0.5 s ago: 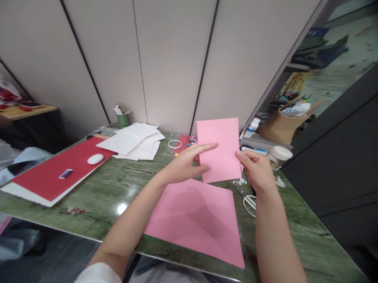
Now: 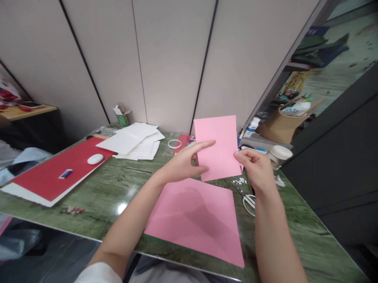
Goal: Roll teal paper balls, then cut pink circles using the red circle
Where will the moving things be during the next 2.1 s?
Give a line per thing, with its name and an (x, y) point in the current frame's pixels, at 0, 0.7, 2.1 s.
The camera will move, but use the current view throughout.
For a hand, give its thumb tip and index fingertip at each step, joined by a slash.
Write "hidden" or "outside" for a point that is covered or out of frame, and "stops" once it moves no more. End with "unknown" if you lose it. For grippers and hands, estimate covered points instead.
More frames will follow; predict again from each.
small folded pink paper: (217, 148) (215, 145) (210, 141)
left hand: (206, 168)/(216, 143) (207, 167)/(218, 151) (205, 162)/(213, 142)
right hand: (236, 155)/(234, 159) (233, 156)/(233, 161) (233, 152)/(237, 171)

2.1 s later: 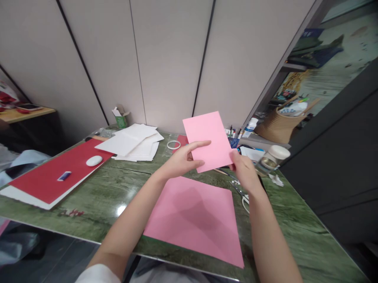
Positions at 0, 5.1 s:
small folded pink paper: (208, 141) (197, 204)

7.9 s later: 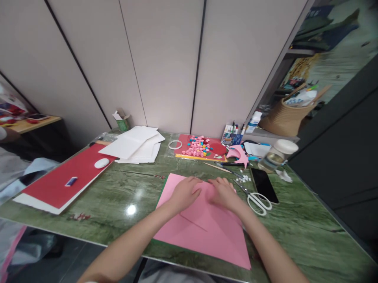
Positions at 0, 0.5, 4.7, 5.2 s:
small folded pink paper: (198, 204) (202, 185) (196, 186) (194, 186)
left hand: (199, 190)/(204, 182) (197, 185)/(195, 179) (190, 179)/(193, 177) (189, 180)/(192, 177)
right hand: (212, 198)/(209, 185) (219, 175)/(215, 187) (213, 150)/(219, 148) (223, 142)/(223, 144)

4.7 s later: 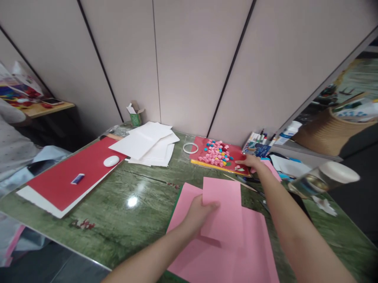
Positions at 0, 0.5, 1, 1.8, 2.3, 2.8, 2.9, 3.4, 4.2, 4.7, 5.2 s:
small folded pink paper: (223, 211) (220, 209) (234, 218) (242, 219) (236, 214) (235, 211) (237, 215) (241, 221) (243, 224) (228, 201) (226, 201)
red paper circle: (237, 156) (242, 157) (246, 210) (243, 218) (237, 214) (235, 211) (237, 213) (241, 221) (245, 223) (228, 201) (227, 201)
white-handled scissors: hidden (281, 227) (281, 227) (281, 227) (280, 226) (277, 216) (273, 204) (262, 207) (266, 210) (249, 212) (248, 217)
left hand: (220, 204)/(220, 199) (217, 204)/(218, 198) (228, 217)/(228, 202) (245, 224)/(244, 213) (237, 217)/(234, 206) (233, 213)/(232, 203) (235, 216)/(234, 205) (243, 225)/(238, 204) (245, 231)/(247, 217) (229, 207)/(226, 191) (228, 206)/(226, 190)
right hand: (236, 160)/(242, 158) (250, 153)/(248, 155) (261, 204)/(260, 204) (260, 224)/(260, 227) (286, 230)/(289, 232) (287, 231)/(286, 231) (284, 226)/(278, 220) (257, 226)/(262, 230) (262, 231)/(268, 235) (257, 231)/(255, 244) (258, 239)/(259, 254)

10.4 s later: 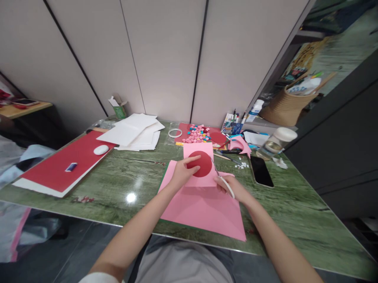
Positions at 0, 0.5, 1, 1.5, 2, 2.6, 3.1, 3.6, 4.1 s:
right hand: (215, 178)/(219, 191) (217, 179)/(219, 192) (217, 179)/(220, 191) (218, 179)/(220, 192) (218, 179)/(222, 193) (218, 179)/(224, 192) stops

